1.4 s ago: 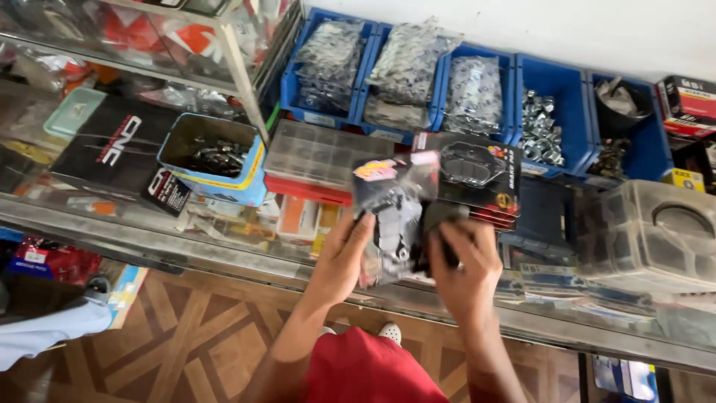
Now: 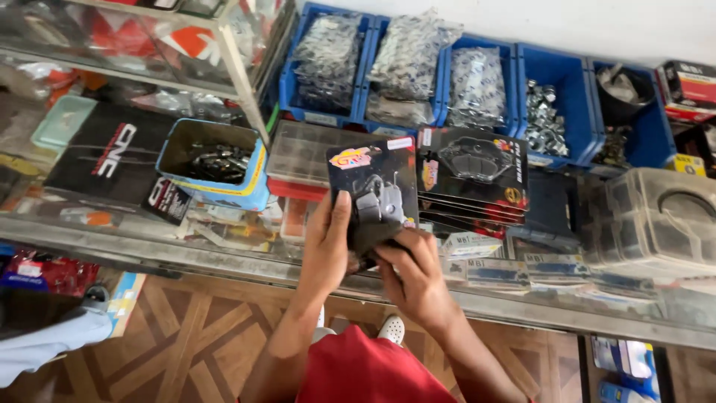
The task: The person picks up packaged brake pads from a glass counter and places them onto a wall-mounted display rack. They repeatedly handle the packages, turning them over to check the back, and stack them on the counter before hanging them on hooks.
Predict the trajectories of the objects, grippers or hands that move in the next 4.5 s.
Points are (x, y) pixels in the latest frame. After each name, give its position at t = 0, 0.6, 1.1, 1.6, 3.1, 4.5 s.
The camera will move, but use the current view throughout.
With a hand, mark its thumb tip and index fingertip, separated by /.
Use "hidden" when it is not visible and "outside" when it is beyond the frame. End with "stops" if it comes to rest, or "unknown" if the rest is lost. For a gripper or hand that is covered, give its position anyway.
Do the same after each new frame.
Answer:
black carded brake pad package: (374, 199) (390, 206) (365, 217) (366, 225) (362, 251) outside
dark wiping cloth: (375, 238) (445, 223) (395, 218) (397, 203) (402, 294) outside
left hand: (346, 202)/(358, 186) (356, 197)/(356, 171) (361, 237)/(385, 231) (334, 216)/(371, 213) (379, 292)/(369, 203) outside
right hand: (385, 251)/(378, 244) (440, 235)/(434, 210) (376, 289)/(396, 210) (368, 271)/(395, 189) (450, 288)/(418, 270) outside

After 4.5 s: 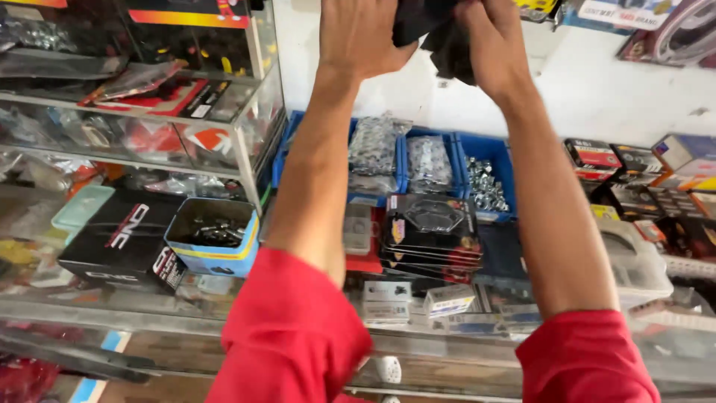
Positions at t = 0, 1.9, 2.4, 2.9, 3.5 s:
black carded brake pad package: (416, 17) outside hidden hidden hidden
dark wiping cloth: (451, 54) (446, 12) (427, 52) (410, 88) (439, 211)
right hand: (471, 14)/(458, 23) outside outside (415, 69)/(421, 30) (441, 238)/(428, 193)

